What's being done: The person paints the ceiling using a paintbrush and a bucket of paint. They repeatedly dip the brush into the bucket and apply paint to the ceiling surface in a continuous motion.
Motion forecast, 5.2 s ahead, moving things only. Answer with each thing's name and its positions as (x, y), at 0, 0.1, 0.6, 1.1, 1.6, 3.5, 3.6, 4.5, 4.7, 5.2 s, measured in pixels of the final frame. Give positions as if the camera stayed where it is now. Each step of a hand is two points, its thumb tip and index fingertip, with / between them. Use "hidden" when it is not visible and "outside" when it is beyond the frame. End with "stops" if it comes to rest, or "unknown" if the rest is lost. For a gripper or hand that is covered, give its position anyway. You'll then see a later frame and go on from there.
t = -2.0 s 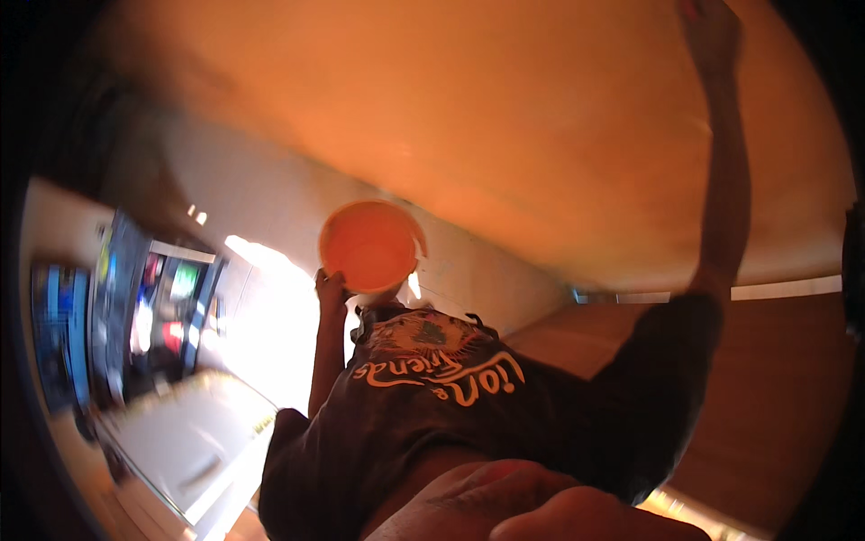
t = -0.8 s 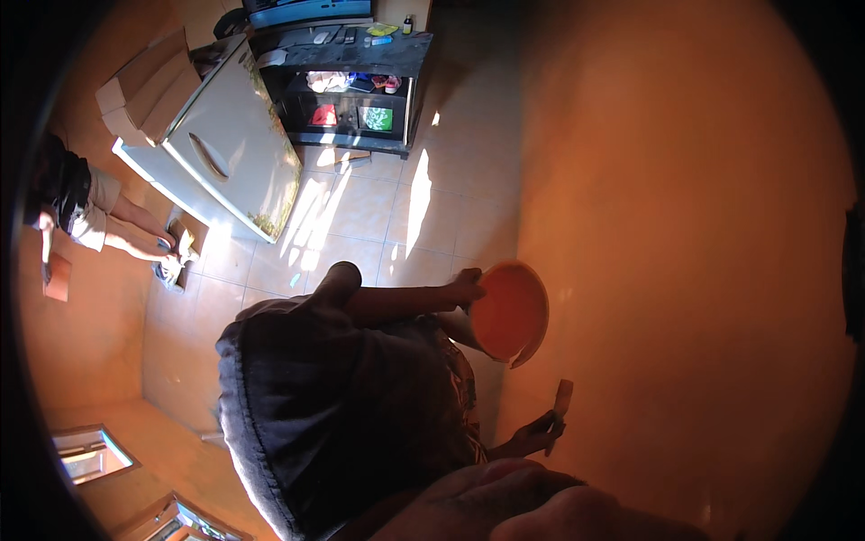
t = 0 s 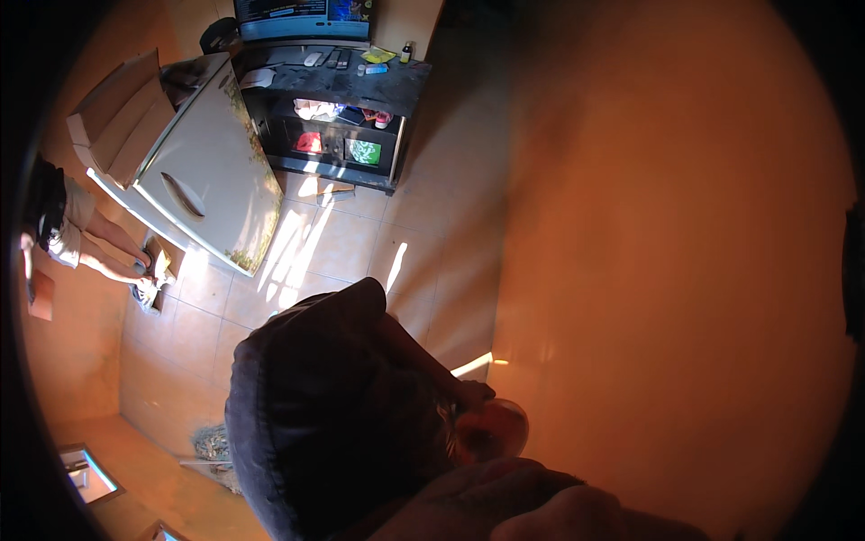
orange paint bucket: (492, 431) (488, 423) (486, 391) (488, 409) (488, 416) (466, 352) (464, 353) (493, 370) (503, 372) (520, 387)
paintbrush with red-tipped handle: hidden hidden hidden hidden hidden (468, 393) (467, 396) (487, 426) (499, 430) (507, 437)
left hand: (480, 418)/(484, 405) (479, 411)/(484, 397) (477, 378)/(480, 369) (474, 396)/(480, 384) (473, 403)/(480, 389) (450, 316)/(457, 316) (450, 316)/(457, 315) (480, 335)/(488, 335) (488, 337)/(493, 336) (503, 356)/(509, 353)
right hand: (498, 421)/(497, 424) (494, 413)/(493, 417) (488, 400)/(487, 405) (490, 405)/(489, 409) (492, 407)/(490, 411) (475, 392)/(469, 394) (475, 393)/(469, 395) (494, 426)/(490, 423) (506, 435)/(504, 434) (513, 444)/(511, 441)

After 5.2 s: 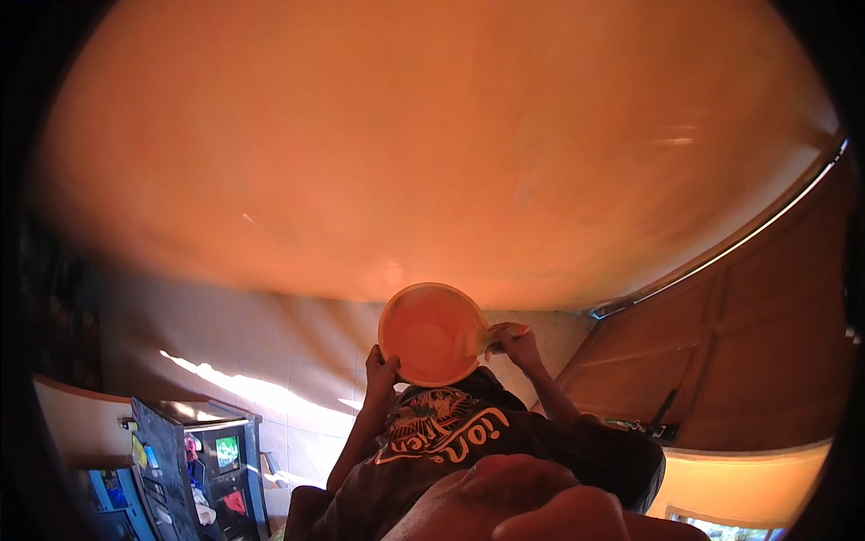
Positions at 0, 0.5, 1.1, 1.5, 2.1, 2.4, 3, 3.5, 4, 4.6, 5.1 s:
orange paint bucket: (432, 334) (445, 326) (450, 321) (414, 300) (391, 292) (391, 289) (391, 284) (390, 292) (391, 280) (383, 284) (377, 287)
paintbrush with red-tipped handle: (489, 338) (511, 335) (516, 332) (489, 313) (452, 306) (452, 311) (453, 297) outside (514, 17) (559, 87) (546, 120)
left hand: (399, 359)/(396, 350) (412, 345)/(409, 337) (417, 333)/(415, 328) (380, 316)/(378, 311) (353, 312)/(353, 304) (355, 301)/(357, 294) (350, 300)/(353, 291) (350, 310)/(348, 300) (355, 301)/(350, 296) (350, 308)/(349, 299) (341, 311)/(340, 301)
right hand: (497, 332)/(494, 331) (517, 332)/(514, 329) (520, 328)/(517, 326) (500, 308)/(495, 309) (466, 305)/(464, 304) (465, 313)/(464, 311) (465, 297)/(462, 296) outside (528, 27)/(523, 20) (575, 105)/(565, 91) (554, 136)/(555, 124)

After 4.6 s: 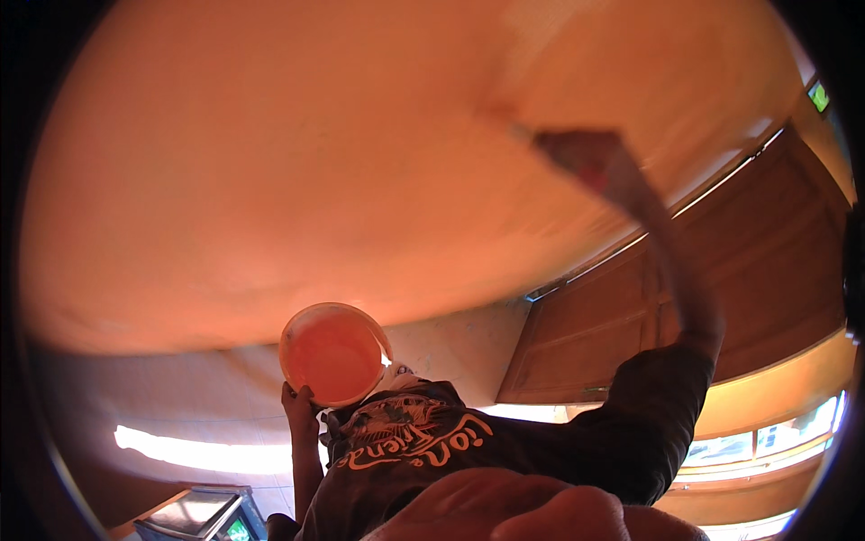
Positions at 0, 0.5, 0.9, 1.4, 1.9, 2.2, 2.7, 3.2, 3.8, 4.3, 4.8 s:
orange paint bucket: (334, 354) (328, 357) (323, 359) (309, 365) (299, 368) (299, 367) (293, 363) (284, 360) (303, 359) stops
paintbrush with red-tipped handle: (534, 137) (512, 172) (696, 43) (524, 146) (417, 223) (595, 73) (489, 139) (439, 238) (447, 239) (476, 195) (530, 88)
left hand: (309, 390)/(303, 378) (301, 394)/(294, 381) (301, 397)/(295, 384) (291, 404)/(285, 390) (289, 408)/(281, 394) (288, 409)/(280, 395) (280, 398)/(273, 386) (270, 396)/(264, 382) (288, 390)/(283, 382) stops
right hand: (554, 161)/(541, 142) (523, 192)/(520, 175) (677, 46)/(672, 30) (530, 159)/(524, 149) (434, 228)/(427, 224) (565, 33)/(556, 21) (488, 154)/(483, 142) (447, 251)/(440, 246) (455, 250)/(451, 248) (479, 215)/(474, 204) (517, 107)/(520, 84)

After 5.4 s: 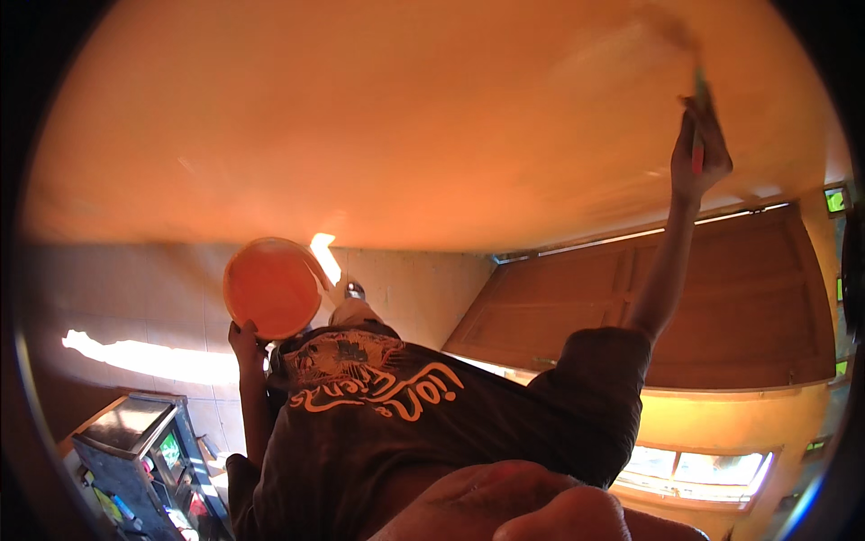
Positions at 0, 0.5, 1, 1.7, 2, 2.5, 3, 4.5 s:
orange paint bucket: (273, 288) (264, 284) (265, 286) (266, 283) (264, 289) (261, 288) (267, 300) (343, 349)
paintbrush with red-tipped handle: (700, 95) (556, 113) (452, 149) (497, 103) (682, 6) (546, 80) (427, 128) (476, 382)
left hand: (252, 324)/(249, 316) (244, 322)/(239, 311) (249, 324)/(244, 315) (250, 321)/(245, 312) (249, 331)/(244, 322) (245, 325)/(241, 318) (248, 333)/(241, 328) (295, 357)/(291, 348)
right hand: (678, 111)/(673, 99) (563, 131)/(556, 125) (466, 166)/(460, 161) (505, 125)/(498, 120) (669, 19)/(664, 7) (555, 101)/(547, 95) (416, 154)/(415, 147) (499, 382)/(489, 380)

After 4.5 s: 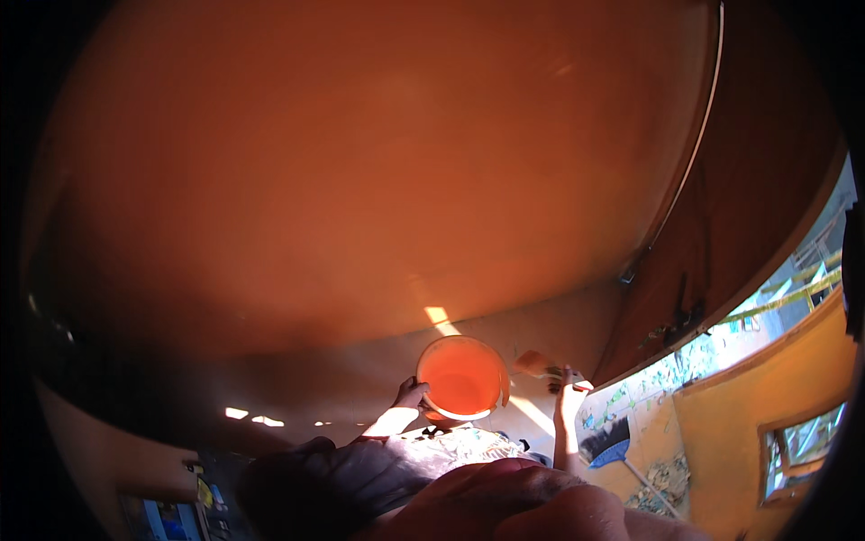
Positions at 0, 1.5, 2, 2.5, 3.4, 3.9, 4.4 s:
orange paint bucket: (461, 377) (407, 393) (375, 397) (357, 389) (380, 395) (394, 399) (427, 394)
paintbrush with red-tipped handle: (551, 372) (411, 402) (385, 403) (375, 388) (387, 403) (411, 402) (458, 403)
left hand: (428, 387)/(426, 384) (392, 417)/(389, 423) (362, 422)/(359, 429) (345, 412)/(341, 404) (347, 426)/(344, 423) (360, 435)/(356, 433) (400, 416)/(395, 415)
right hand: (568, 367)/(563, 369) (404, 404)/(406, 403) (379, 403)/(381, 403) (371, 392)/(379, 390) (382, 404)/(391, 405) (409, 405)/(412, 406) (454, 404)/(460, 404)

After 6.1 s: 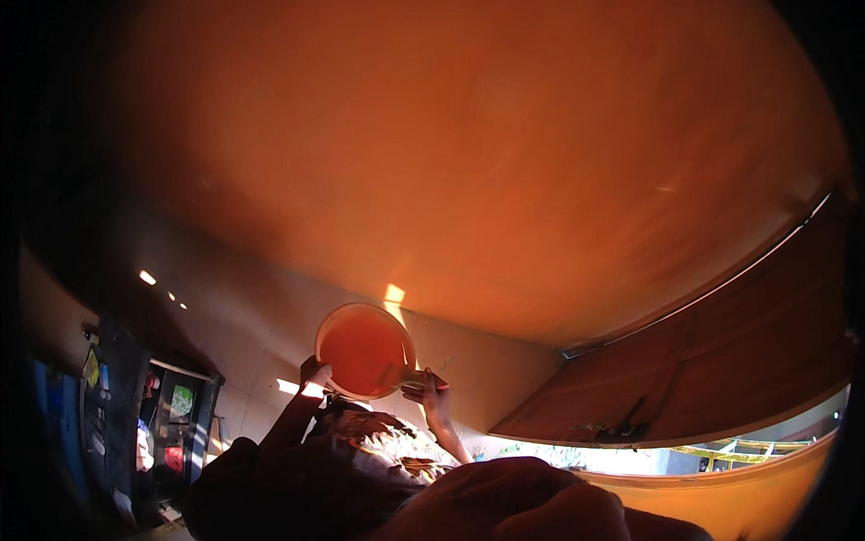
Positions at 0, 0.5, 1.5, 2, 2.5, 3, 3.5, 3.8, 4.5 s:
orange paint bucket: (365, 350) (358, 305) (342, 286) stops
paintbrush with red-tipped handle: (409, 379) (404, 326) outside outside (488, 87) (469, 87) outside (491, 6) outside
left hand: (331, 366)/(330, 358) (323, 319)/(327, 310) (312, 308)/(314, 298) stops
right hand: (428, 374)/(416, 375) (416, 331)/(411, 327) (539, 24)/(532, 8) outside (497, 92)/(499, 90) (482, 82)/(478, 75) outside (485, 14)/(485, 12) outside

